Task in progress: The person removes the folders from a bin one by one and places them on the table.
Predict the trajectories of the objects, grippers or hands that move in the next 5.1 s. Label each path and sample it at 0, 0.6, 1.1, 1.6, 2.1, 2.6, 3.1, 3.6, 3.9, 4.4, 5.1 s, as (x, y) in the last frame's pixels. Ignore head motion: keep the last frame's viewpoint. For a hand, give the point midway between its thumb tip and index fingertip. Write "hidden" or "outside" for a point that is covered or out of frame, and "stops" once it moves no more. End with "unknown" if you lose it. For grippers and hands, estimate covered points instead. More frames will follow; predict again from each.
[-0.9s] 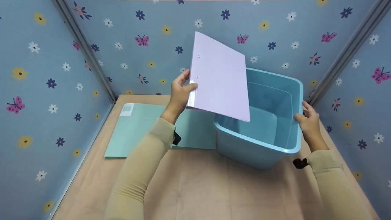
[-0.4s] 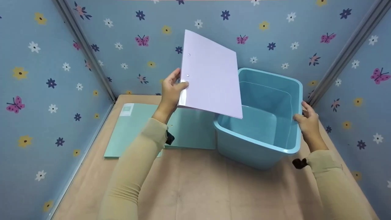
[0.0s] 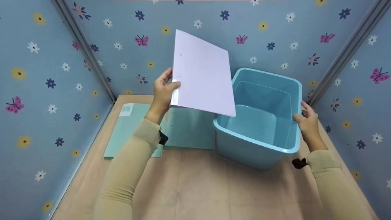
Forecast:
purple folder: (203, 74) (192, 73) (181, 73) (176, 76) (173, 84) (173, 92) (174, 102) (174, 110) (175, 110) (172, 118) (165, 137)
left hand: (172, 72) (160, 72) (149, 72) (145, 74) (146, 80) (150, 83) (153, 87) (156, 93) (155, 94) (154, 99) (148, 110)

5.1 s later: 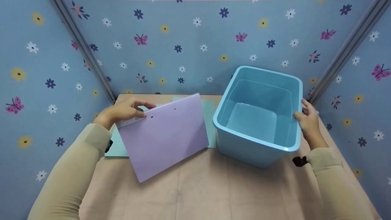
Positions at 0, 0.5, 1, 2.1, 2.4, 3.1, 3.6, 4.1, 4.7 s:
purple folder: (165, 136) (165, 151) (168, 160) (175, 159) (177, 161) (181, 173) (180, 178) stops
left hand: (148, 109) (148, 120) (153, 127) (164, 128) (167, 130) (172, 141) (172, 147) (172, 148) (171, 141)

